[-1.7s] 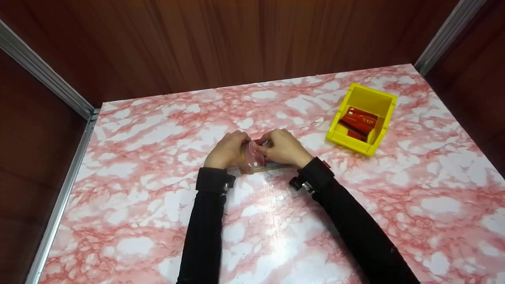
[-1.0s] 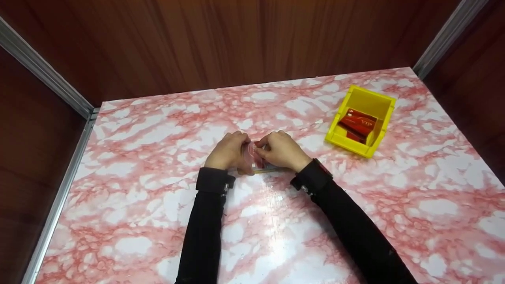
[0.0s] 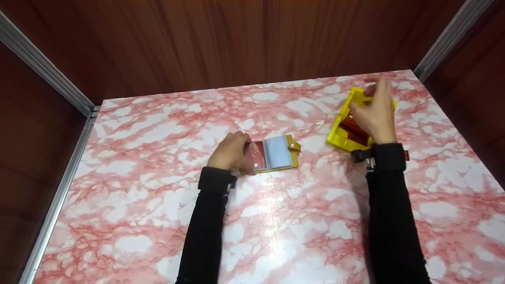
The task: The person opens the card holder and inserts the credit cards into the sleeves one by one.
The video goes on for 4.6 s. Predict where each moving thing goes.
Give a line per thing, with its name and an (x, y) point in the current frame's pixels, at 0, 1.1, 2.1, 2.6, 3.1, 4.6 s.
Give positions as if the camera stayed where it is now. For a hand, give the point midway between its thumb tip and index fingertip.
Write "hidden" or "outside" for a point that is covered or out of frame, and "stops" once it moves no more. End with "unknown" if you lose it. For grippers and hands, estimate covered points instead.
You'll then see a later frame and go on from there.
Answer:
red VIP card: (352, 122) (352, 121) (361, 111) (344, 113) (305, 122) (261, 142)
left hand: (257, 157) (257, 157) (257, 157) (258, 157) (268, 124) (257, 128)
right hand: (357, 90) (353, 119) (376, 95) (358, 95) (316, 102) (282, 150)

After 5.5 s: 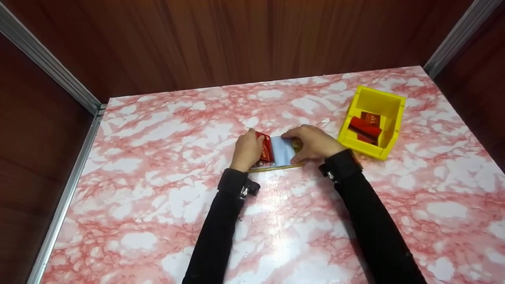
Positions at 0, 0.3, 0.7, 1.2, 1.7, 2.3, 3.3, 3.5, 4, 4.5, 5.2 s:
red VIP card: (264, 147) (263, 149) (262, 147) (263, 150) (269, 151) (274, 151) (281, 151) stops
left hand: (264, 135) (265, 137) (266, 137) (268, 141) (274, 142) (278, 141) (277, 146) (279, 150) (281, 154) (265, 155) (261, 154)

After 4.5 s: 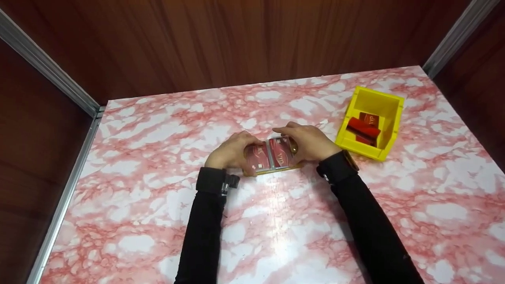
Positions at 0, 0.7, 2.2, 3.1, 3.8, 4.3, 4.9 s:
red VIP card: (281, 152) (281, 152) (267, 148) hidden hidden hidden hidden
red VIP card: (363, 129) (363, 129) (363, 129) (363, 129) (358, 125) stops
right hand: (285, 146) (288, 150) (264, 128) (259, 139) (347, 87) (359, 111) (355, 123)

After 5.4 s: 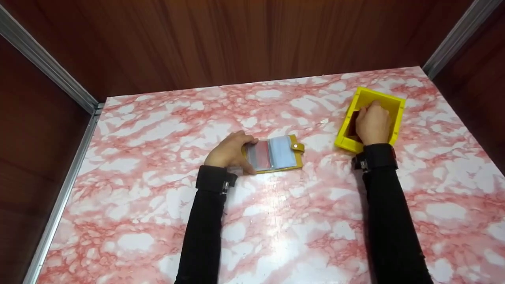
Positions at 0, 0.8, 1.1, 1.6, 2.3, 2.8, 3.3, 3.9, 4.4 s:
red VIP card: (356, 122) (366, 105) (360, 103) (356, 94) (350, 80) (352, 87) (354, 100) (346, 106) (298, 127)
right hand: (370, 105) (373, 86) (368, 80) (366, 79) (354, 86) (360, 79) (365, 81) (355, 88) (307, 107)

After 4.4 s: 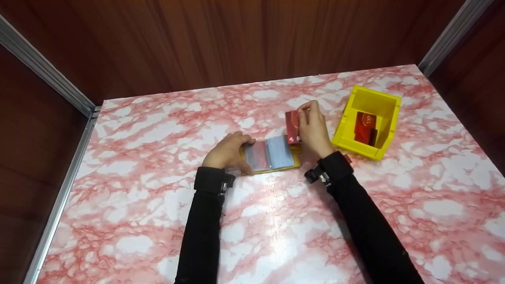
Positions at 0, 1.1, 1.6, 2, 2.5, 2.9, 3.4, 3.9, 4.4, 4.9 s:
red VIP card: (295, 127) (276, 150) (274, 151) (274, 153) (272, 152) (268, 153) (266, 153) (262, 154) (255, 156) (253, 157)
right hand: (304, 107) (278, 134) (275, 136) (273, 138) (272, 138) (273, 138) (270, 140) (267, 139) (260, 145) (257, 151)

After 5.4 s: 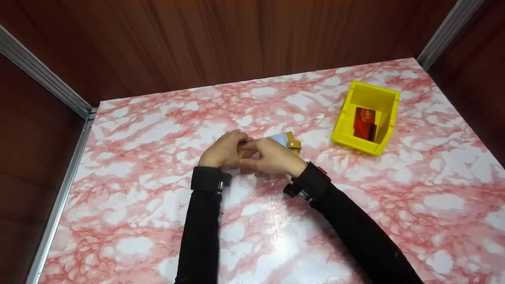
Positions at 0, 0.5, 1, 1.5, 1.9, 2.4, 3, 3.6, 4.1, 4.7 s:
red VIP card: (364, 121) (364, 121) (359, 119) (355, 116) (352, 114) (354, 114) (357, 112) (357, 111) (338, 112) (306, 121)
left hand: (256, 152) (256, 155) (256, 155) (256, 155) (256, 155) (256, 155) (256, 155) (257, 155) (256, 155) (282, 138)
right hand: (243, 154) (285, 114) (360, 91) (353, 114) (360, 112) (383, 94) (374, 96) (374, 93) (350, 94) (315, 102)

